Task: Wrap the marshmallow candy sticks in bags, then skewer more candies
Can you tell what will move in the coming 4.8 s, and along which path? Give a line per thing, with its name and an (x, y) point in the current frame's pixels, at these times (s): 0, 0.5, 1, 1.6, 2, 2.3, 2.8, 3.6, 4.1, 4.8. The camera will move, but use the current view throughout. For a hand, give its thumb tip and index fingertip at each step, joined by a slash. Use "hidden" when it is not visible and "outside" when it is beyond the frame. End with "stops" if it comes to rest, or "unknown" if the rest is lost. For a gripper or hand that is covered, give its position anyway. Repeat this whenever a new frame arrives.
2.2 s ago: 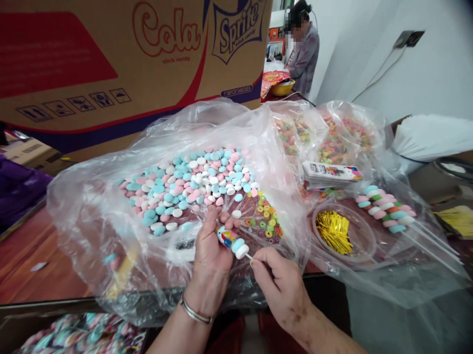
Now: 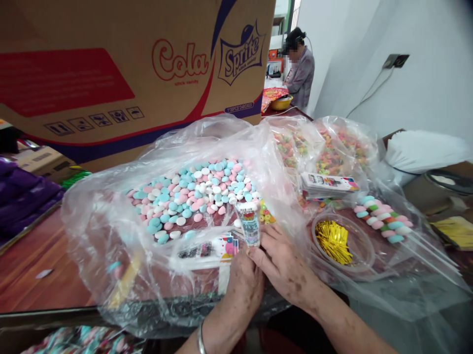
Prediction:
marshmallow candy stick with blue and white base: (251, 228) hidden hidden (237, 265) (238, 268) (238, 270) (263, 277) (239, 284) (232, 306) (217, 261)
clear printed candy bag: (251, 228) hidden hidden (237, 265) (238, 268) (238, 270) (263, 277) (239, 284) (232, 306) (217, 262)
left hand: (271, 253)/(272, 257) (252, 262)/(261, 254) unknown
right hand: (254, 246)/(251, 250) (249, 262)/(246, 267) (268, 277)/(264, 284) (339, 229)/(335, 236) (343, 234)/(338, 238) (346, 234)/(342, 238) (293, 236)/(290, 246) (272, 277)/(261, 272) (270, 307)/(261, 306) (267, 231)/(264, 240)

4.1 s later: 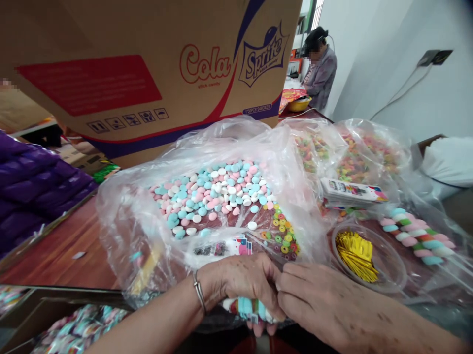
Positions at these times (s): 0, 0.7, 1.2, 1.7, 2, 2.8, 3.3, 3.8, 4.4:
marshmallow candy stick with blue and white base: (248, 308) (235, 261) (227, 232) (222, 247) (209, 238) hidden hidden hidden hidden
clear printed candy bag: (248, 308) (235, 263) (227, 234) (222, 249) (211, 241) hidden hidden hidden hidden
gold twist tie: hidden hidden (233, 263) (224, 281) (224, 267) hidden hidden hidden hidden
clear printed candy bag: (222, 249) (222, 249) (222, 249) (222, 249) (222, 249) (222, 249) (222, 249) (229, 251) (252, 262)
left hand: (292, 327)/(291, 325) (273, 250)/(283, 238) (203, 221)/(238, 223) (224, 240)/(241, 245) (216, 233)/(224, 227) unknown
right hand: (287, 315)/(277, 312) (283, 236)/(280, 244) (246, 264)/(235, 268) (238, 276)/(230, 285) (239, 267)/(233, 285) (244, 293)/(258, 311) (246, 300)/(258, 320) (253, 259)/(255, 255) (268, 263)/(268, 270)

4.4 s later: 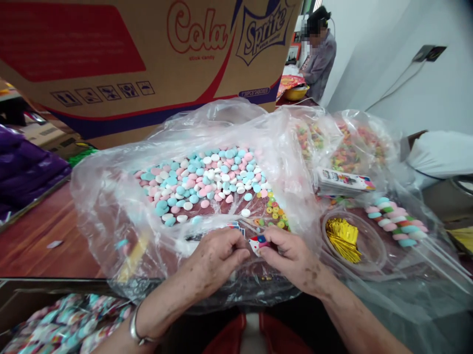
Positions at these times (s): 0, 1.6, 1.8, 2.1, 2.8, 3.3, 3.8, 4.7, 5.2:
marshmallow candy stick with blue tip: (401, 213) (417, 212) (412, 223) (308, 239) (290, 246) (285, 250) (279, 264) (248, 329) (247, 297)
clear printed candy bag: (245, 247) (262, 243) (258, 246) (253, 250) (250, 261) (252, 266) (249, 301) (245, 342) (240, 312)
left hand: (247, 250)/(245, 256) (252, 244)/(260, 243) (249, 244)/(255, 249) (247, 246)/(250, 256) (256, 253)/(250, 268) (255, 255)/(246, 270) (274, 292)/(271, 294) (295, 326)/(280, 282) (261, 342)/(259, 312)
right hand: (261, 248)/(261, 255) (464, 246)/(449, 245) (461, 255)/(454, 235) (357, 245)/(340, 237) (333, 240)/(319, 238) (326, 246)/(314, 243) (312, 248)/(303, 250) (275, 294)/(283, 300) (281, 267)/(283, 269)

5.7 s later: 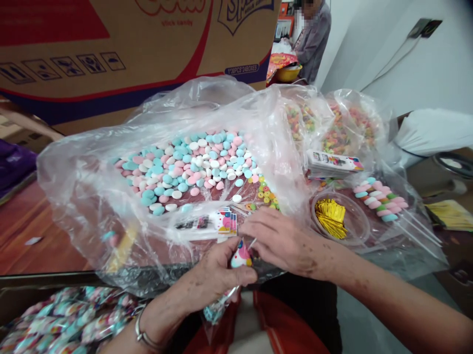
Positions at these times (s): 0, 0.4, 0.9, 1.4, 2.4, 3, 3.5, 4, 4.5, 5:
marshmallow candy stick with blue tip: (229, 280) (227, 289) (238, 273) (227, 288) (246, 290) (248, 279) (250, 269) (251, 277) (240, 269) (234, 261)
clear printed candy bag: (227, 285) (227, 289) (238, 273) (227, 288) (246, 290) (248, 279) (250, 269) (251, 277) (240, 269) (234, 261)
gold twist tie: hidden hidden hidden hidden hidden hidden hidden (340, 193) (249, 235) (242, 230)
left hand: (260, 273)/(255, 262) (241, 235)/(245, 259) (242, 233)/(244, 243) (245, 246)/(255, 275) (270, 273)/(262, 282) unknown
right hand: (254, 241)/(241, 239) (253, 240)/(238, 224) (245, 236)/(253, 240) (250, 243)/(246, 254) (265, 269)/(269, 269) (331, 205)/(327, 210) (341, 192)/(335, 197) (346, 195)/(345, 195) (258, 228)/(265, 233) (254, 233)/(248, 225)

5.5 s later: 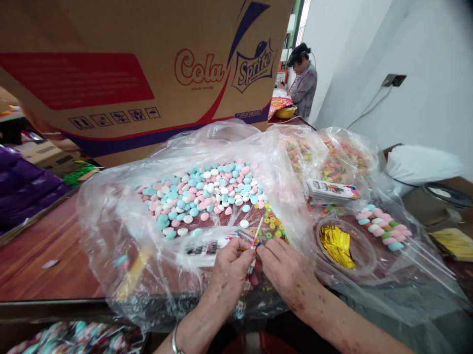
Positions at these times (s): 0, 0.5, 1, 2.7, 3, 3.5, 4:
marshmallow candy stick with blue tip: (244, 285) (232, 308) hidden hidden hidden hidden hidden
clear printed candy bag: (244, 285) (232, 308) hidden hidden hidden hidden hidden
clear printed candy bag: (211, 248) (211, 248) (211, 248) (211, 248) (211, 248) (220, 251) (243, 259)
left hand: (259, 248)/(255, 256) (262, 306)/(266, 312) (263, 278)/(260, 274) (168, 276)/(169, 272) (224, 251)/(216, 252) (224, 249)/(223, 261) (245, 260)/(241, 267)
right hand: (265, 254)/(258, 258) (264, 293)/(262, 300) (270, 272)/(258, 272) (244, 280)/(245, 297) (246, 289)/(247, 306) (243, 263)/(244, 248) (255, 253)/(254, 260)

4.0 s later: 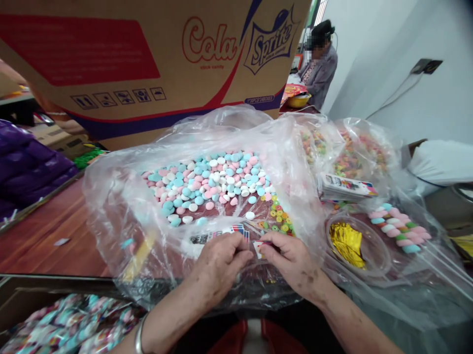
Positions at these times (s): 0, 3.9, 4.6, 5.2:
mostly pink marshmallow candy stick: (405, 221) (382, 235) (300, 244) (298, 253)
clear printed candy bag: (248, 251) (254, 240) (247, 247) (252, 255)
right hand: (261, 246)/(259, 252) (442, 269)/(427, 264) (359, 256)/(344, 252) (360, 254)/(346, 255)

